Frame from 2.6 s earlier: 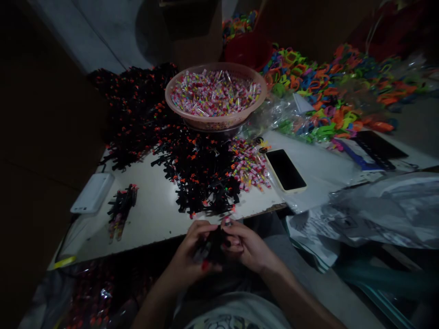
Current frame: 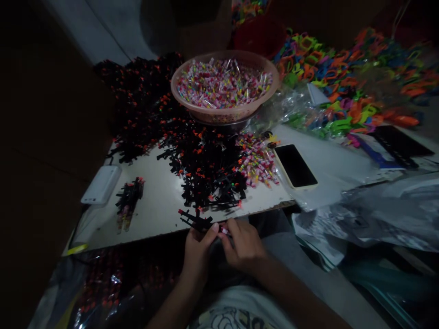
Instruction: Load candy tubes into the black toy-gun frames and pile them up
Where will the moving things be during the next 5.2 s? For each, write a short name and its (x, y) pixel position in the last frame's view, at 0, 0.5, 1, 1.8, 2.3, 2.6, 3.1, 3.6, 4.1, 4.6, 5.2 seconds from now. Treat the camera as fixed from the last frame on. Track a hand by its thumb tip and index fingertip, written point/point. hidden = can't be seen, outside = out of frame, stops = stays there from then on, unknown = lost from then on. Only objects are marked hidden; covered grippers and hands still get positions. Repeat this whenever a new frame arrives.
black toy-gun frame: (199, 222) (125, 199) hidden hidden hidden hidden hidden hidden hidden hidden hidden
black toy-gun frame: hidden hidden hidden (175, 203) (200, 213) (198, 215) (200, 221) (196, 222) (196, 218) (199, 220) hidden
left hand: (219, 225)/(216, 220) (132, 206)/(115, 201) (163, 191)/(152, 178) (185, 213)/(179, 200) (217, 223)/(205, 209) (216, 224)/(202, 211) (215, 227)/(202, 217) (216, 229)/(200, 216) (215, 224)/(202, 215) (215, 223)/(209, 217) unknown
right hand: (220, 234)/(220, 234) (260, 192)/(258, 183) (255, 194)/(258, 192) (229, 222)/(224, 221) (231, 227)/(229, 222) (232, 228)/(227, 225) (234, 233)/(227, 230) (235, 235)/(228, 231) (229, 234)/(221, 231) (219, 229)/(220, 230) (250, 182)/(251, 176)

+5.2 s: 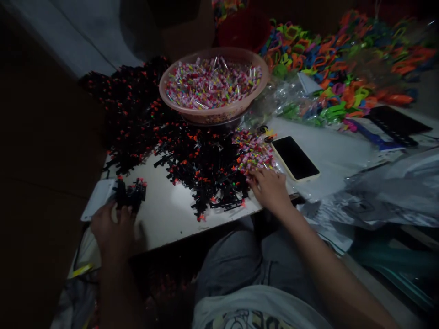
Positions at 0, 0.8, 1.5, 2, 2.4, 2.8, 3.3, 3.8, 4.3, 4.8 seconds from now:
black toy-gun frame: hidden (179, 210) (210, 226) (199, 239) (202, 239) (202, 229) (205, 229) (137, 202) (152, 209) (152, 209)
candy tube: hidden (232, 219) (241, 224) (233, 228) (234, 229) (228, 230) (232, 230) (188, 231) (135, 232) (135, 232)
black toy-gun frame: hidden hidden hidden hidden hidden hidden hidden (200, 204) (200, 205) (199, 224)
candy tube: hidden hidden hidden hidden hidden hidden hidden hidden (264, 193) (234, 234)
right hand: (251, 180)/(250, 174) (234, 221)/(226, 214) (229, 223)/(230, 228) (233, 233)/(226, 221) (236, 233)/(233, 230) (228, 233)/(224, 233) (228, 233)/(224, 233) (264, 185)/(256, 178) (262, 196)/(260, 193) (233, 237)/(231, 230)

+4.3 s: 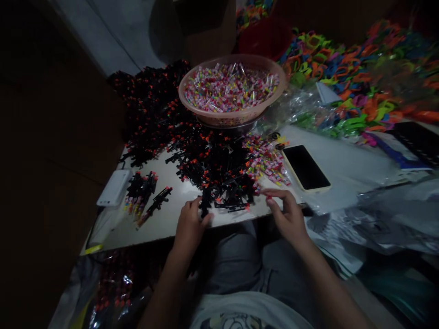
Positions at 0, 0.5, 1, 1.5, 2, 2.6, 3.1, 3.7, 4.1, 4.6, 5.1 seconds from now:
black toy-gun frame: (205, 203) (203, 220) (206, 222) (210, 224) hidden hidden hidden hidden hidden hidden hidden
candy tube: (270, 198) (237, 234) (241, 231) (239, 232) hidden hidden hidden hidden hidden hidden hidden
black toy-gun frame: hidden hidden hidden hidden hidden (226, 200) (210, 220) (207, 224) (210, 225) (146, 198) hidden
candy tube: hidden hidden hidden hidden hidden (263, 202) (239, 229) (238, 232) (237, 234) hidden hidden
left hand: (207, 214)/(200, 199) (221, 227)/(210, 219) (228, 230)/(214, 222) (232, 227)/(229, 222) unknown
right hand: (268, 200)/(265, 197) (235, 237)/(233, 229) (241, 235)/(241, 231) (236, 235)/(236, 235) (272, 189)/(274, 183) (264, 204)/(260, 201) (239, 233)/(238, 230) (240, 239)/(236, 235) (234, 236)/(235, 236) (261, 193)/(256, 188) (263, 198)/(260, 195)

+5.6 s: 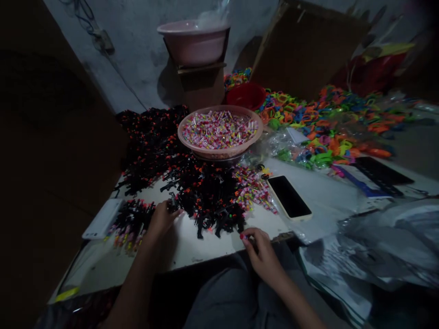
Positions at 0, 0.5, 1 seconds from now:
black toy-gun frame: (173, 205) (170, 223) (215, 249)
candy tube: (245, 238) (236, 247) (241, 247)
left hand: (182, 208)/(175, 201) (172, 234)/(165, 223) (216, 253)/(212, 241)
right hand: (246, 239)/(243, 236) (232, 251)/(229, 239) (230, 243)/(228, 248)

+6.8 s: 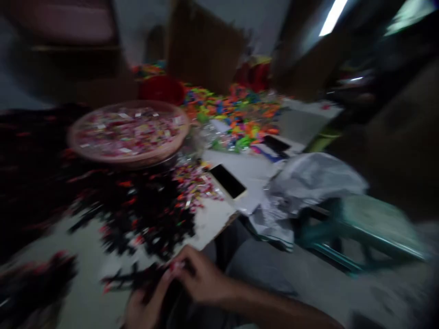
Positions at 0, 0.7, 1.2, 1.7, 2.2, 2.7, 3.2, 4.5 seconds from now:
black toy-gun frame: (137, 278) (137, 290) (137, 292) (145, 291) (96, 299) (23, 295) hidden hidden
candy tube: (178, 267) (176, 275) (177, 276) (181, 270) (145, 301) hidden hidden hidden
candy tube: hidden hidden hidden hidden hidden (198, 222) (195, 263) (184, 282)
left hand: (214, 250)/(211, 251) (166, 283)/(161, 278) (169, 283)/(164, 279) (155, 280)/(165, 273) (103, 288)/(107, 273) (76, 284)/(61, 270) (110, 281)/(110, 271) (171, 288)/(167, 278)
right hand: (170, 271)/(172, 267) (175, 275)/(175, 275) (176, 272)/(178, 280) (175, 284)/(178, 276) (178, 261)/(179, 243) (201, 225)/(195, 219) (194, 263)/(197, 261) (185, 280)/(183, 279)

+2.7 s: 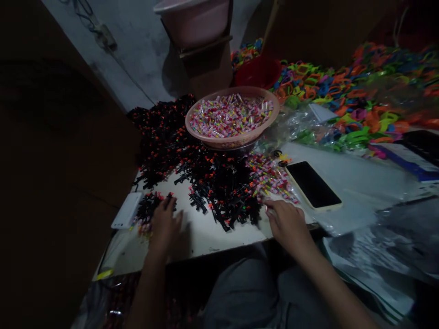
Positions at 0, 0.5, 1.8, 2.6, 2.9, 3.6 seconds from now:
candy tube: (266, 208) (261, 242) (248, 251) (249, 254) (248, 252) (244, 249)
left hand: (180, 209)/(175, 198) (196, 218)/(197, 212) (237, 248)/(232, 239) (238, 253)/(231, 244) (237, 252)/(230, 243) (237, 249)/(233, 242)
right hand: (269, 212)/(263, 205) (260, 242)/(262, 242) (249, 250)/(246, 248) (251, 253)/(243, 253) (251, 257)/(242, 254) (246, 253)/(241, 256)

